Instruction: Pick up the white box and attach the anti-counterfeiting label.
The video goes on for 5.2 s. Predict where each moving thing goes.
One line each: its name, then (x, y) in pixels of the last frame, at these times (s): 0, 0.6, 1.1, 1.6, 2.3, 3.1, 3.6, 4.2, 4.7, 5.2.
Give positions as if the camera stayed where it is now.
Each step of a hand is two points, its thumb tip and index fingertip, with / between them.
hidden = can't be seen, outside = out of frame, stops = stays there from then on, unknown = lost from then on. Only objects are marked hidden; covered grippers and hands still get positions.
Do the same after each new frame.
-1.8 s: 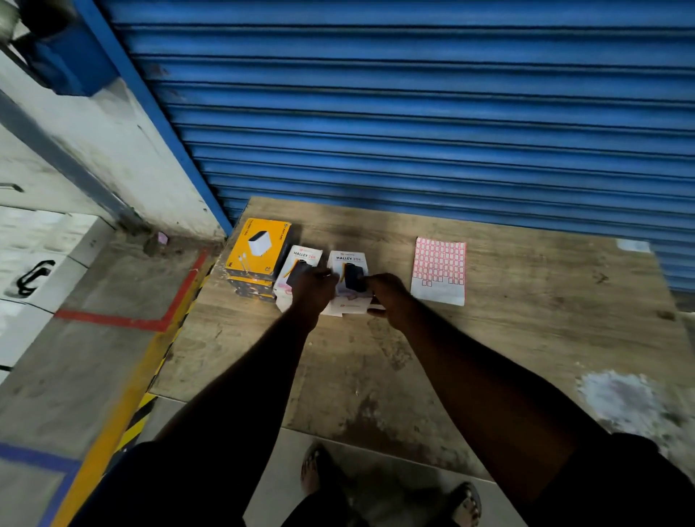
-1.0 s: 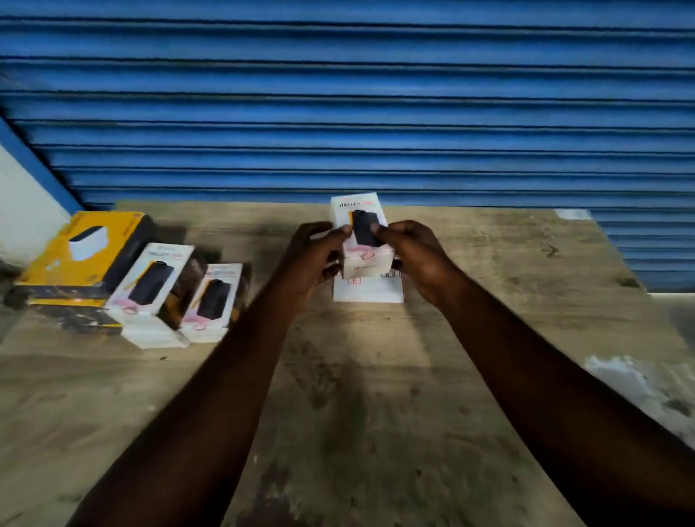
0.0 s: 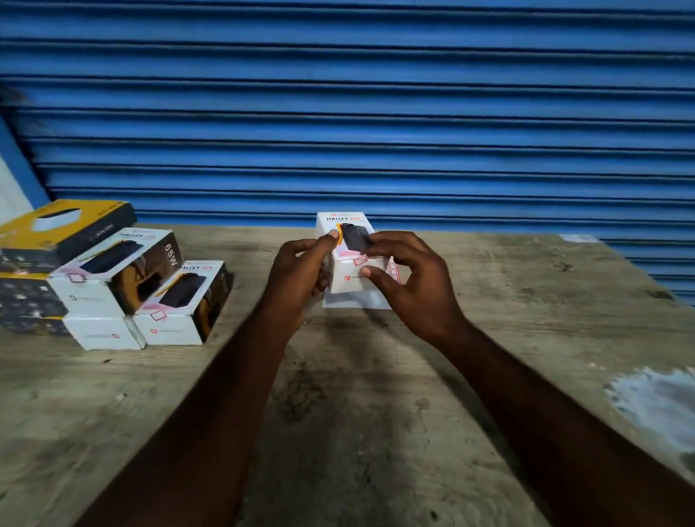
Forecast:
small red-bordered label: (361, 260) (363, 255) (364, 250) (372, 246) (370, 259) (369, 255) (368, 263) (371, 262) (371, 259) (362, 254)
left hand: (340, 228)/(336, 247) (340, 232)/(348, 243) (333, 227)/(338, 243) (332, 223)/(340, 239) (341, 227)/(347, 241) (343, 228)/(352, 239) (343, 232)/(350, 245) (346, 233)/(343, 245) (348, 231)/(331, 234) (337, 229)/(341, 241)
right hand: (365, 267)/(366, 250) (369, 251)/(370, 248) (369, 249)/(368, 246) (371, 250)/(379, 244) (369, 262)/(368, 260) (373, 261)/(368, 260) (372, 264)/(368, 266) (371, 265)/(372, 263) (371, 269)/(370, 250) (364, 257)/(357, 244)

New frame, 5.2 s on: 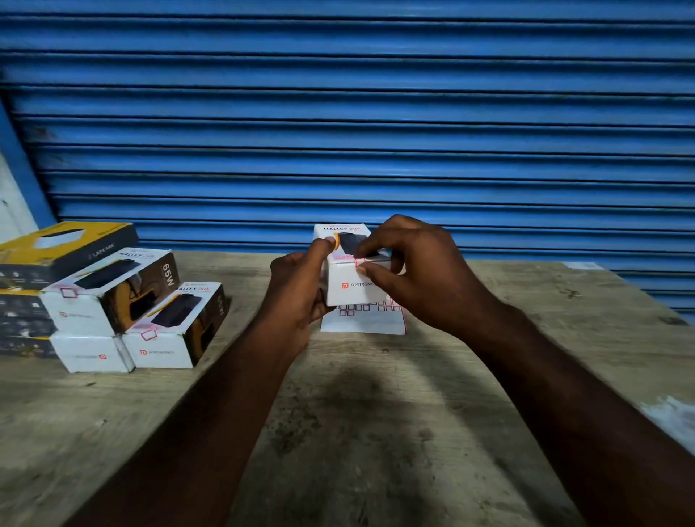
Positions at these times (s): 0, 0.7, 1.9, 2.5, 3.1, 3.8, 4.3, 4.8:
white Halley 20K box: (351, 264) (348, 265) (363, 233) (370, 230) (382, 242) (379, 262) (359, 253) (347, 233)
small red-bordered label: (359, 263) (352, 262) (369, 257) (379, 264) hidden hidden hidden hidden
small red-bordered label: hidden hidden hidden hidden (376, 198) (364, 229) (357, 231) (354, 230)
left hand: (334, 239)/(339, 253) (329, 238)/(344, 250) (358, 237)/(341, 225) (356, 250)/(341, 231) (378, 276)/(344, 215) (376, 261)/(355, 219) (375, 251)/(328, 205) (362, 242)/(312, 198)
right hand: (361, 265)/(355, 253) (355, 277)/(357, 255) (378, 267)/(379, 222) (394, 252)/(378, 208) (412, 211)/(400, 208) (404, 262)/(381, 208) (401, 233)/(368, 194) (365, 254)/(349, 220)

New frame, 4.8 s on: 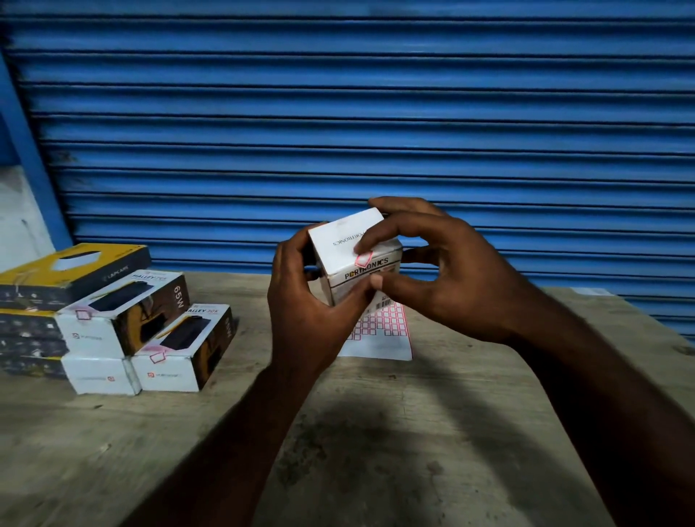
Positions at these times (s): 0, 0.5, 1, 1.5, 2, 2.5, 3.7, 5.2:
white Halley 20K box: (356, 261) (361, 264) (367, 286) (375, 293) (376, 297) (378, 296) (387, 295) (373, 279)
small red-bordered label: (364, 259) (371, 263) (387, 251) (387, 264) (388, 266) (389, 262) (395, 271) (371, 254)
left hand: (371, 270)/(323, 227) (383, 275)/(334, 232) (377, 276)/(333, 219) (385, 279)/(347, 225) (389, 283)/(353, 226) (390, 278)/(360, 239) (397, 288)/(363, 237) (367, 257)/(366, 234)
right hand: (374, 282)/(359, 249) (372, 259)/(370, 250) (388, 242)/(387, 244) (385, 257)/(383, 257) (385, 268)/(385, 259) (382, 268)/(383, 258) (394, 270)/(394, 229) (382, 265)/(389, 225)

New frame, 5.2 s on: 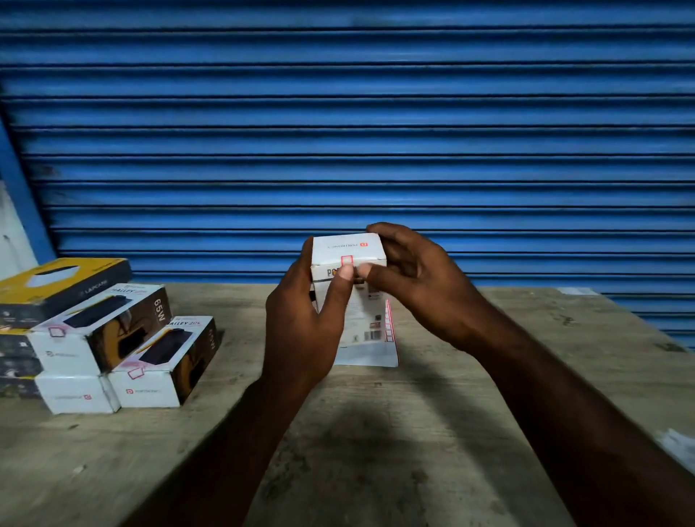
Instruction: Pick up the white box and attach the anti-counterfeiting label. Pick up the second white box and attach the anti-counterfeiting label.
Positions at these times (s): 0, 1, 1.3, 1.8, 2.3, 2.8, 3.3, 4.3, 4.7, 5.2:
white Halley 20K box: (351, 286) (360, 276) (351, 292) (398, 327) (463, 364) (536, 359) (591, 362) (565, 347) stops
white Halley 20K box: (164, 361) (164, 361) (164, 361) (164, 361) (164, 361) (164, 361) (164, 361) (164, 361) (164, 361) (185, 352)
small red-bordered label: hidden hidden hidden hidden hidden (563, 421) (619, 386) (599, 364) (592, 355) (592, 355)
small red-bordered label: (347, 261) (361, 287) (348, 280) hidden hidden hidden hidden hidden hidden hidden
left hand: (343, 264)/(342, 241) (347, 275)/(325, 235) (355, 286)/(309, 225) (359, 283)/(360, 272) (426, 315)/(409, 306) (504, 339)/(502, 342) (563, 334)/(564, 351) (512, 316)/(523, 316) (220, 328)/(230, 322) (72, 406)/(100, 365)
right hand: (359, 272)/(366, 231) (378, 264)/(373, 244) (357, 277)/(358, 260) (409, 261)/(416, 291) (440, 340)/(436, 346) (583, 327)/(587, 361) (633, 325)/(609, 345) (573, 298)/(575, 291) (269, 348)/(272, 344) (136, 419)/(137, 355)

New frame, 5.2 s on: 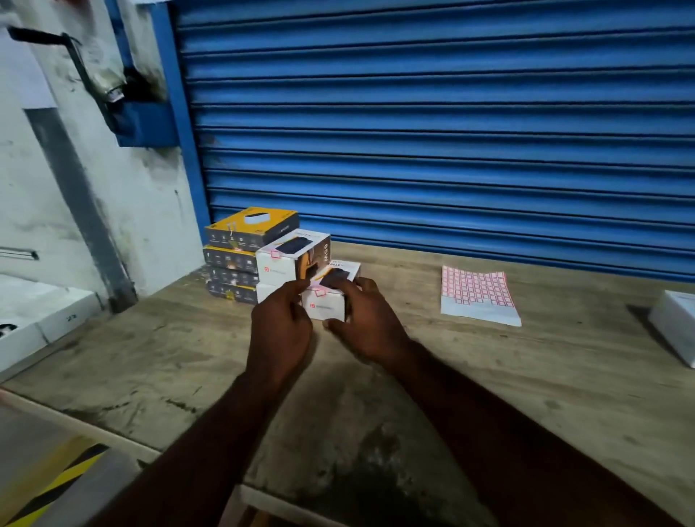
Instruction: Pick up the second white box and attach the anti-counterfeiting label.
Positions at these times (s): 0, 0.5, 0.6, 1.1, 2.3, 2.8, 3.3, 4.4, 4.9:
white Halley 20K box: (330, 290) (376, 303) (394, 299) (464, 257) (462, 280) (448, 284) (451, 282) (454, 292) (460, 291)
small red-bordered label: (319, 292) (382, 310) (406, 309) (484, 269) (492, 290) (506, 280) (489, 291) (493, 293) (497, 294)
left hand: (292, 305)/(305, 282) (357, 298)/(357, 290) (384, 300)/(379, 293) (474, 251)/(472, 257) (488, 265)/(449, 271) (472, 269)/(465, 279) (472, 265)/(457, 276) (484, 276)/(451, 279) (484, 276)/(455, 278)
right hand: (325, 324)/(325, 280) (382, 325)/(387, 297) (405, 325)/(413, 296) (492, 284)/(504, 252) (506, 287)/(508, 286) (519, 278)/(517, 279) (496, 289)/(492, 283) (495, 295)/(490, 277) (500, 298)/(519, 262)

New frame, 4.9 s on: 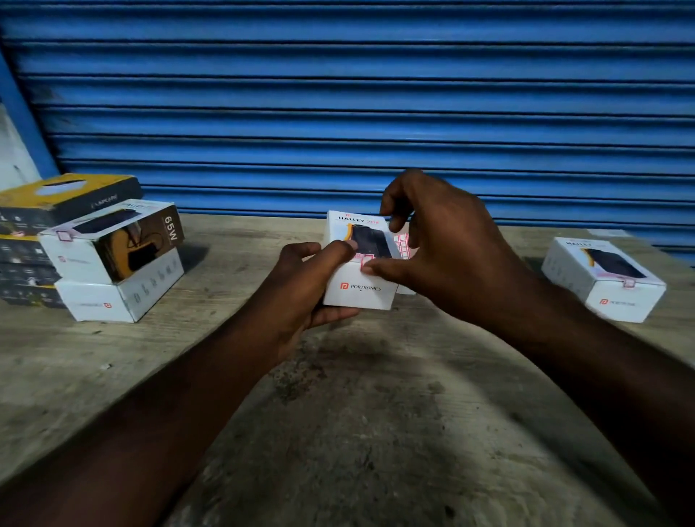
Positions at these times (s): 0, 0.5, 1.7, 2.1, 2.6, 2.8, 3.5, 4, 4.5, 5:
white Halley 20K box: (361, 260) (358, 255) (362, 216) (361, 224) (361, 231) (357, 228) (360, 236) (371, 232) (378, 235) (382, 250)
small red-bordered label: (367, 261) (368, 262) hidden hidden (362, 274) (359, 274) hidden hidden hidden hidden
left hand: (354, 240)/(334, 246) (349, 242)/(332, 243) (353, 246)/(324, 208) (347, 242)/(325, 214) (360, 249)/(359, 239) (359, 257)/(354, 236) (361, 241)/(355, 215) (362, 246)/(342, 215) (350, 260)/(348, 230) (357, 246)/(335, 214)
right hand: (366, 266)/(384, 217) (356, 274)/(361, 247) (369, 263)/(373, 237) (365, 261)/(360, 253) (383, 260)/(365, 240) (376, 259)/(362, 238) (379, 267)/(374, 222) (374, 259)/(392, 217) (394, 254)/(403, 233) (373, 244)/(383, 233)

